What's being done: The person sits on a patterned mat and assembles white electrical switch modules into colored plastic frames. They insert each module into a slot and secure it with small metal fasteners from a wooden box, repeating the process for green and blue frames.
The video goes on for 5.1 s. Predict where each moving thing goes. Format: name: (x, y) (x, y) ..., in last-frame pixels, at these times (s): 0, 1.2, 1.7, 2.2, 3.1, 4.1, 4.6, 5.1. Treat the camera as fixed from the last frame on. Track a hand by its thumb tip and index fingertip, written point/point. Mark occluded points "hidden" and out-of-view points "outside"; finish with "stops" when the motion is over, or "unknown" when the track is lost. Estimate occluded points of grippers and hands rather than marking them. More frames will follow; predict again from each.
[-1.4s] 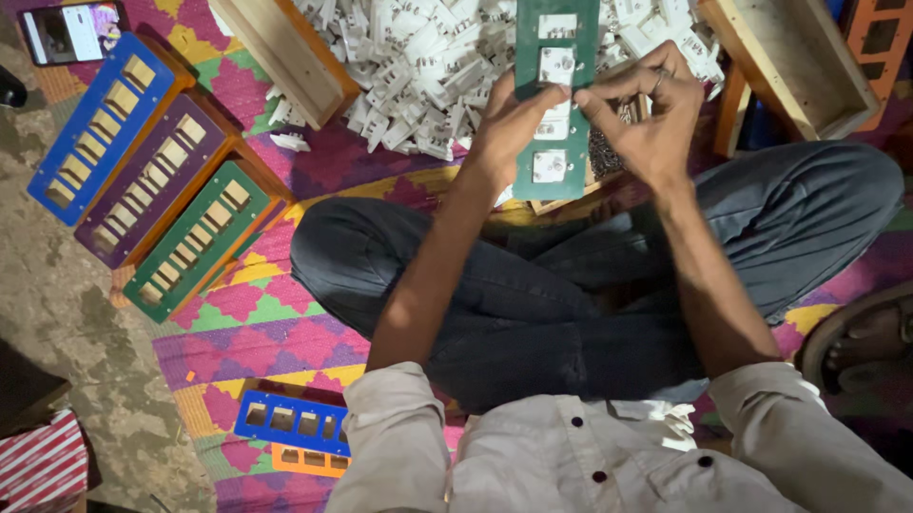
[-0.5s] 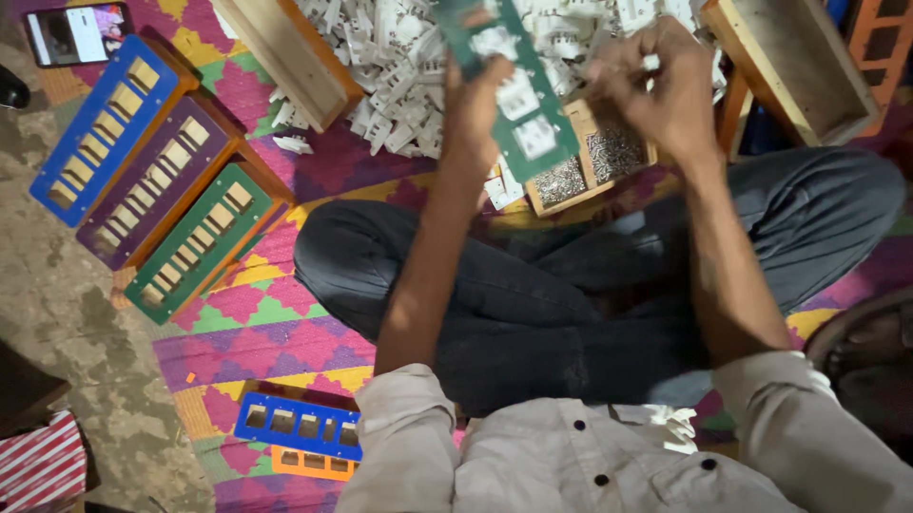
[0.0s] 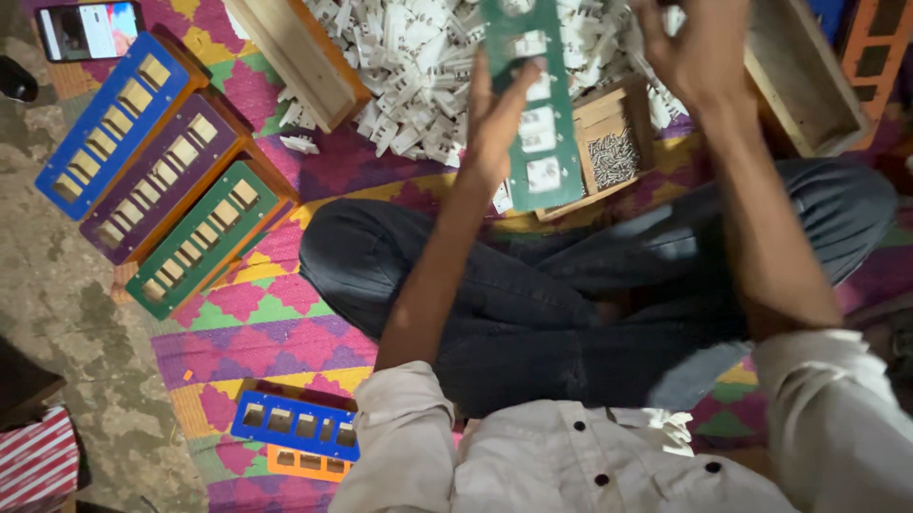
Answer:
green switch plate with white modules: (531, 88) (583, 116) (580, 120) (528, 98) (563, 121) (524, 75) (535, 114) (541, 114)
left hand: (541, 66)/(495, 37) (596, 102)/(591, 66) (596, 108)/(589, 75) (536, 76)/(520, 37) (576, 106)/(577, 76) (529, 79)/(511, 42) (546, 91)/(534, 53) (550, 95)/(540, 69)
right hand: (651, 8)/(650, 3) (618, 94)/(611, 87) (605, 102)/(597, 86) (577, 188)/(575, 175) (608, 84)/(604, 79) (572, 190)/(570, 175) (571, 194)/(575, 184) (585, 165)/(585, 153)

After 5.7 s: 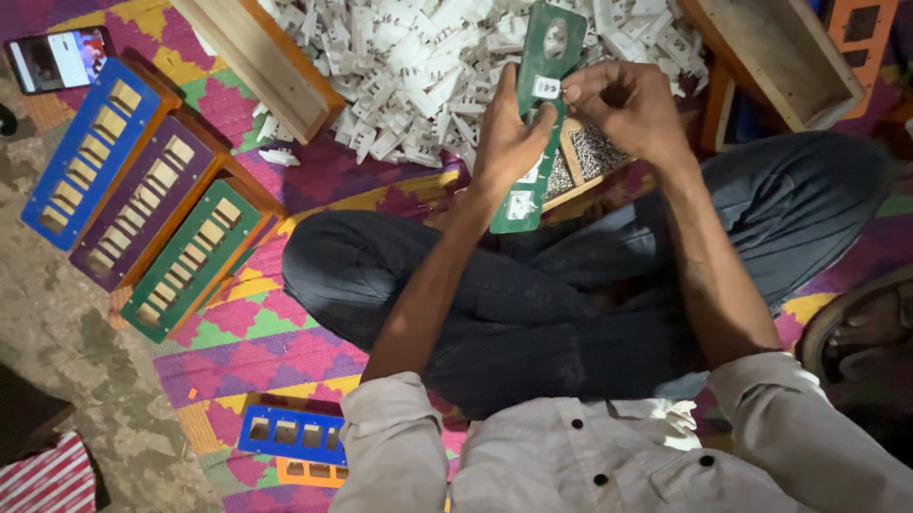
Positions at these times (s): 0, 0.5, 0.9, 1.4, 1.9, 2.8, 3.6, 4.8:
green switch plate with white modules: (536, 118) (536, 119) (553, 130) (479, 58) (509, 77) (520, 74) (479, 77) (501, 80)
left hand: (551, 102)/(536, 74) (542, 90)/(540, 62) (573, 114)/(552, 80) (503, 55)/(499, 31) (541, 77)/(526, 51) (543, 83)/(528, 62) (506, 71)/(480, 49) (520, 77)/(498, 55)
right hand: (572, 96)/(568, 86) (558, 102)/(578, 90) (612, 72)/(630, 36) (568, 168)/(565, 154) (604, 137)/(611, 122) (557, 126)/(546, 112) (548, 188)/(549, 177) (524, 142)/(537, 122)

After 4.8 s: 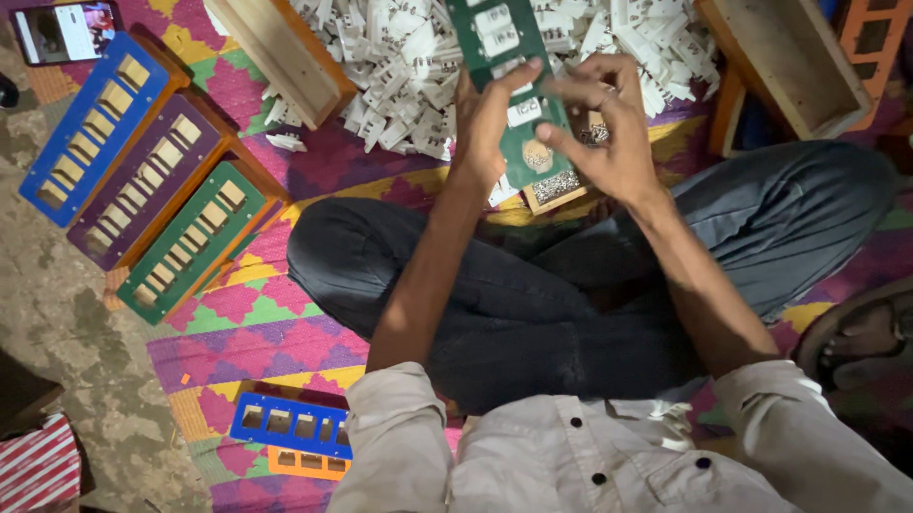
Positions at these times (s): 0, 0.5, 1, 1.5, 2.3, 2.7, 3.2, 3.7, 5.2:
green switch plate with white modules: (512, 71) (513, 79) (513, 69) (562, 87) (550, 91) (558, 91) (554, 96) (527, 87) (540, 90)
left hand: (532, 69)/(510, 47) (536, 71)/(516, 51) (528, 46)/(514, 36) (575, 68)/(566, 61) (563, 62)/(559, 53) (572, 73)/(557, 50) (569, 66)/(563, 58) (532, 52)/(516, 44) (541, 74)/(525, 55)
right hand: (534, 135)/(548, 115) (541, 135)/(549, 107) (608, 145)/(617, 119) (587, 105)/(580, 95) (580, 107)/(578, 99) (578, 112)/(572, 94) (582, 92)/(601, 57) (550, 192)/(554, 182) (568, 99)/(564, 93)

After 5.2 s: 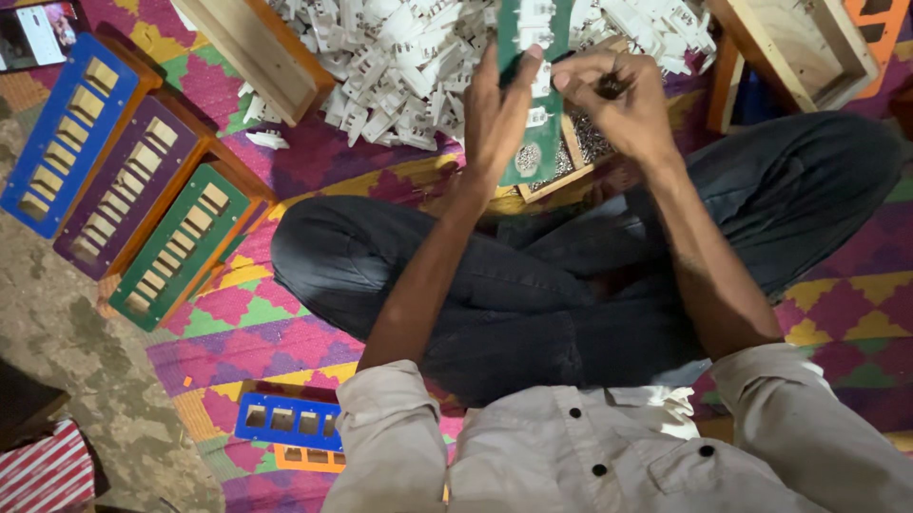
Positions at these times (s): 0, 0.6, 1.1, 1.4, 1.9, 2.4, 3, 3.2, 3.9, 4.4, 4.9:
green switch plate with white modules: (532, 74) (523, 71) (502, 64) (541, 88) (558, 96) (557, 93) (511, 88) (513, 85) (548, 98) stops
left hand: (532, 57)/(515, 36) (519, 49)/(508, 35) (510, 41)/(499, 21) (555, 74)/(552, 52) (561, 84)/(571, 68) (561, 80)/(568, 55) (515, 61)/(498, 18) (515, 63)/(488, 16) (550, 77)/(558, 39) (548, 77)/(554, 49) (547, 82)/(549, 46)
right hand: (561, 83)/(557, 76) (552, 106)/(559, 67) (597, 126)/(605, 112) (614, 89)/(611, 72) (590, 88)/(579, 65) (635, 40)/(601, 47) (545, 177)/(540, 168) (563, 146)/(547, 131) (582, 76)/(573, 57) stops

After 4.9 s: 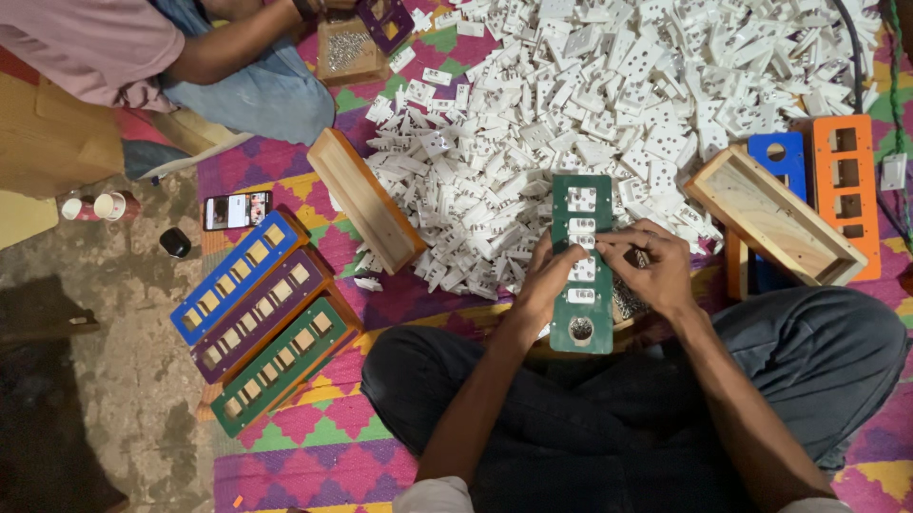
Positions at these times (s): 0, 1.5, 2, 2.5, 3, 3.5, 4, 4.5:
green switch plate with white modules: (582, 262) (560, 255) (582, 271) (589, 273) (591, 271) (594, 272) (595, 266) (558, 252)
left hand: (583, 252)/(583, 229) (575, 234)/(558, 211) (597, 257)/(594, 232) (605, 266)/(598, 237) (608, 269)/(593, 221) (613, 271)/(605, 235) (612, 270)/(605, 227) (573, 247)/(556, 216)
right hand: (604, 249)/(603, 235) (634, 298)/(641, 283) (631, 261)/(620, 250) (620, 253)/(604, 241) (635, 223)/(605, 233) (624, 245)/(614, 242) (631, 232)/(634, 253) (590, 329)/(590, 308)

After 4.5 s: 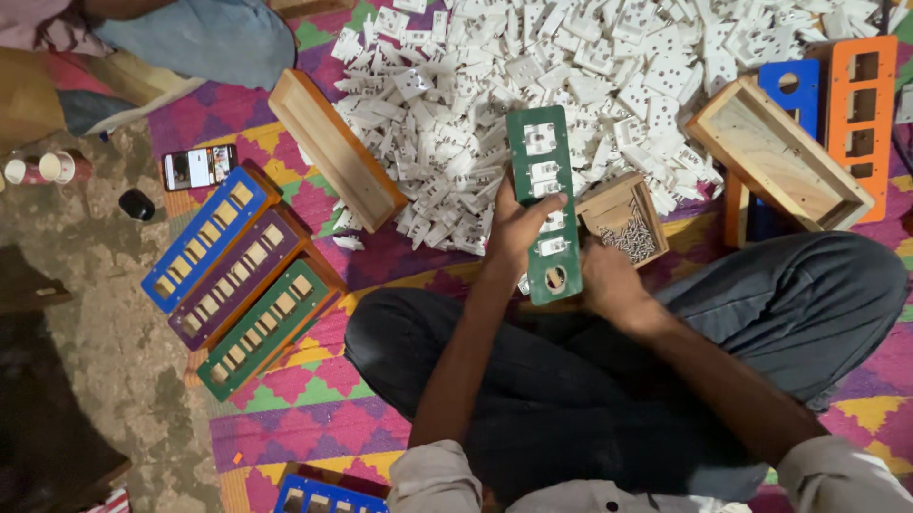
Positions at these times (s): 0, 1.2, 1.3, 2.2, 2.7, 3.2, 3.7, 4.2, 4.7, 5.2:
green switch plate with white modules: (545, 205) (559, 224) (561, 224) (562, 221) (577, 237) (580, 240) (579, 234) (529, 221) (542, 227) (568, 238)
left hand: (562, 200)/(543, 165) (565, 213)/(579, 188) (559, 216)/(561, 178) (578, 198)/(567, 159) (596, 218)/(578, 162) (598, 221)/(580, 168) (597, 222)/(587, 176) (538, 190)/(521, 157) (556, 196)/(540, 161) (583, 217)/(573, 172)
right hand: (578, 284)/(579, 262) (584, 211)/(587, 190) (583, 213)/(591, 196) (630, 244)/(630, 229) (621, 184)/(618, 176) (617, 189)/(612, 185) (651, 163)/(625, 158) (585, 277)/(581, 268) (601, 235)/(587, 232) (604, 187)/(601, 183)

